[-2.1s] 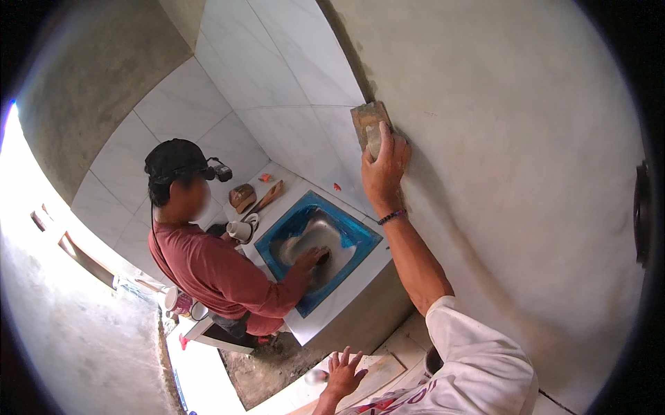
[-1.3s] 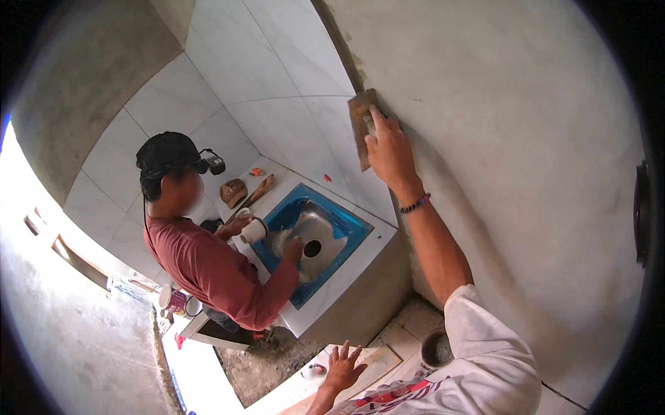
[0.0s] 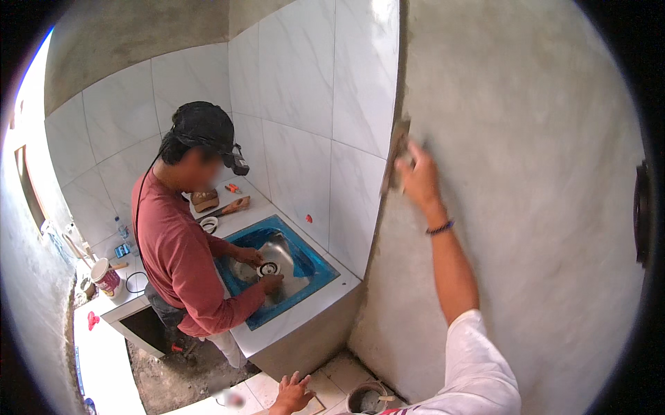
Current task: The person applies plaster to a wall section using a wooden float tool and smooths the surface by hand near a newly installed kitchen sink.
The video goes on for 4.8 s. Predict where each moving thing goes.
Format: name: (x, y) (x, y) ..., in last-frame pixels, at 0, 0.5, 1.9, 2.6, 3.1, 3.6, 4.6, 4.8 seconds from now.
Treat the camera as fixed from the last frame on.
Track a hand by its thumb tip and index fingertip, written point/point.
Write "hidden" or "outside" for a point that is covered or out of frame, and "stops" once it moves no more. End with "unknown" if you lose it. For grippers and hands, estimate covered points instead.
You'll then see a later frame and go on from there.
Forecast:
wooden plastering float: (396, 156) (396, 93) outside (418, 90) (419, 177) (435, 26) (441, 89) (440, 25)
left hand: (315, 395)/(310, 377) (313, 386)/(309, 368) (309, 321)/(295, 303) (316, 322)/(305, 303) (316, 326)/(307, 310) (323, 333)/(313, 317) stops
right hand: (398, 162)/(408, 137) (397, 91)/(404, 73) outside (416, 78)/(419, 69) (422, 174)/(427, 156) (432, 12)/(430, 11) (439, 76)/(442, 63) (439, 12)/(436, 10)

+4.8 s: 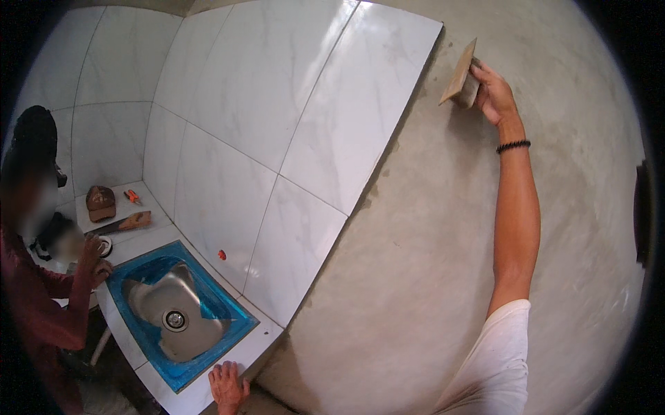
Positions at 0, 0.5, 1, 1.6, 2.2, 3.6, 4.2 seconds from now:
wooden plastering float: (460, 76) (440, 63) (455, 54) (369, 175) (392, 161) (325, 401) outside
left hand: (246, 382)/(234, 366) (249, 384)/(237, 368) (246, 386)/(234, 370) (245, 382)/(236, 368) (244, 380)/(237, 366) (258, 367)/(243, 343) (290, 355)/(278, 328)
right hand: (472, 65)/(462, 58) (443, 45)/(437, 41) (461, 40)/(454, 36) (374, 177)/(381, 159) (400, 157)/(405, 140) (330, 403)/(328, 393) outside/(356, 411)

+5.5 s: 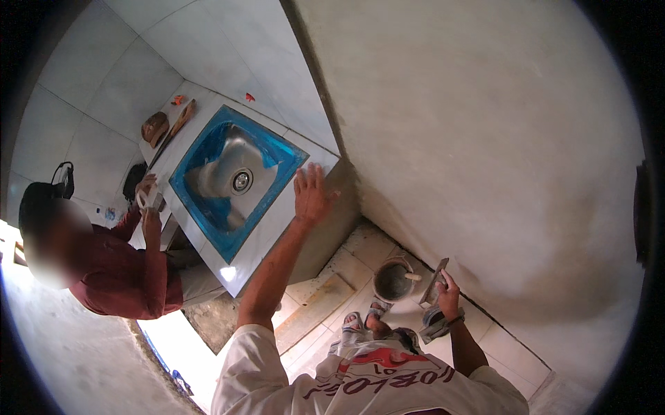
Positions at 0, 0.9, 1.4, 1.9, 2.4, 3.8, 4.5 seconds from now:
wooden plastering float: (434, 282) (440, 283) (452, 285) (448, 268) (533, 228) hidden hidden
left hand: (337, 193)/(319, 165) (374, 173)/(336, 156) (362, 154)/(325, 155) (365, 143)/(328, 149) (366, 115)/(316, 123) (336, 146)/(339, 148) (339, 142)/(341, 147)
right hand: (439, 282)/(443, 271) (443, 283)/(447, 271) (453, 288)/(459, 275) (451, 273)/(457, 256) (545, 249)/(548, 234) unknown

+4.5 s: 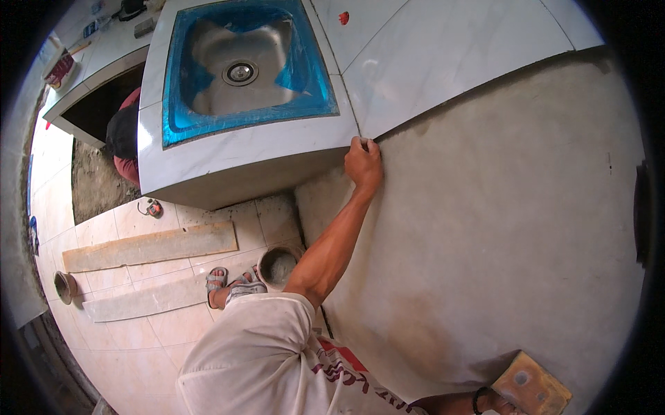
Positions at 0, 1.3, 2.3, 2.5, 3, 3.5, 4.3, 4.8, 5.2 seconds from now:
wooden plastering float: (532, 386) (525, 372) (522, 366) (523, 366) (525, 367) (524, 365) (520, 360) (516, 358) (514, 358)
left hand: (370, 141)/(366, 146) (421, 149)/(390, 115) unknown
right hand: (524, 385)/(540, 379) (511, 393)/(532, 378) (513, 388)/(530, 366) (516, 388)/(530, 368) (521, 386)/(534, 370) (518, 384)/(532, 368) (514, 376)/(523, 363) (520, 370)/(526, 356) (522, 366)/(528, 352)

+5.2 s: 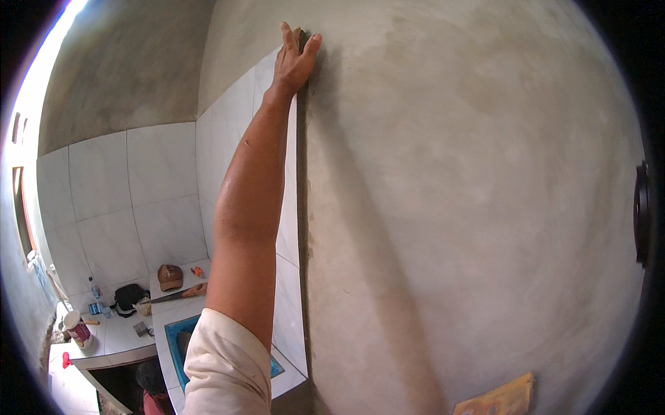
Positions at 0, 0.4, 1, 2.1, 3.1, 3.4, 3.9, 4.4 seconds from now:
wooden plastering float: (496, 399) (500, 398) (495, 401) (501, 412) (524, 394) (522, 379) (504, 372) (513, 360)
left hand: (322, 38)/(283, 26) (327, 36)/(299, 11) (301, 33)/(279, 18) (296, 145)/(286, 103) (294, 305)/(304, 282) (304, 352)/(317, 334) outside outside
right hand: (507, 396)/(515, 379) (510, 391)/(518, 374) (508, 393)/(517, 375) (516, 396)/(525, 377) (540, 400)/(550, 379) (530, 384)/(539, 363) (525, 370)/(534, 346) (535, 366)/(541, 339)

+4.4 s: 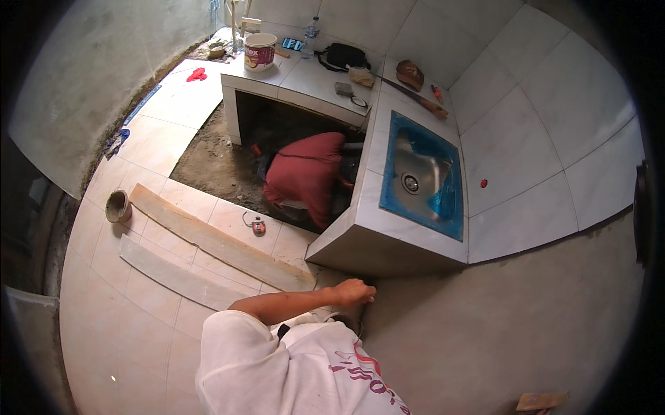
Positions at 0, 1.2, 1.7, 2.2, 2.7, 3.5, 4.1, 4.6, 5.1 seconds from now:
wooden plastering float: (542, 400) hidden outside (454, 408) (400, 355) (405, 364) (395, 385) (402, 391) (390, 404)
left hand: (370, 302)/(368, 299) (311, 284)/(308, 281) (297, 273)/(284, 273) (271, 279)/(262, 284) (222, 272)/(221, 267) (322, 264)/(321, 251) (385, 250)/(391, 221) (437, 269)/(443, 242) (450, 307)/(459, 293)

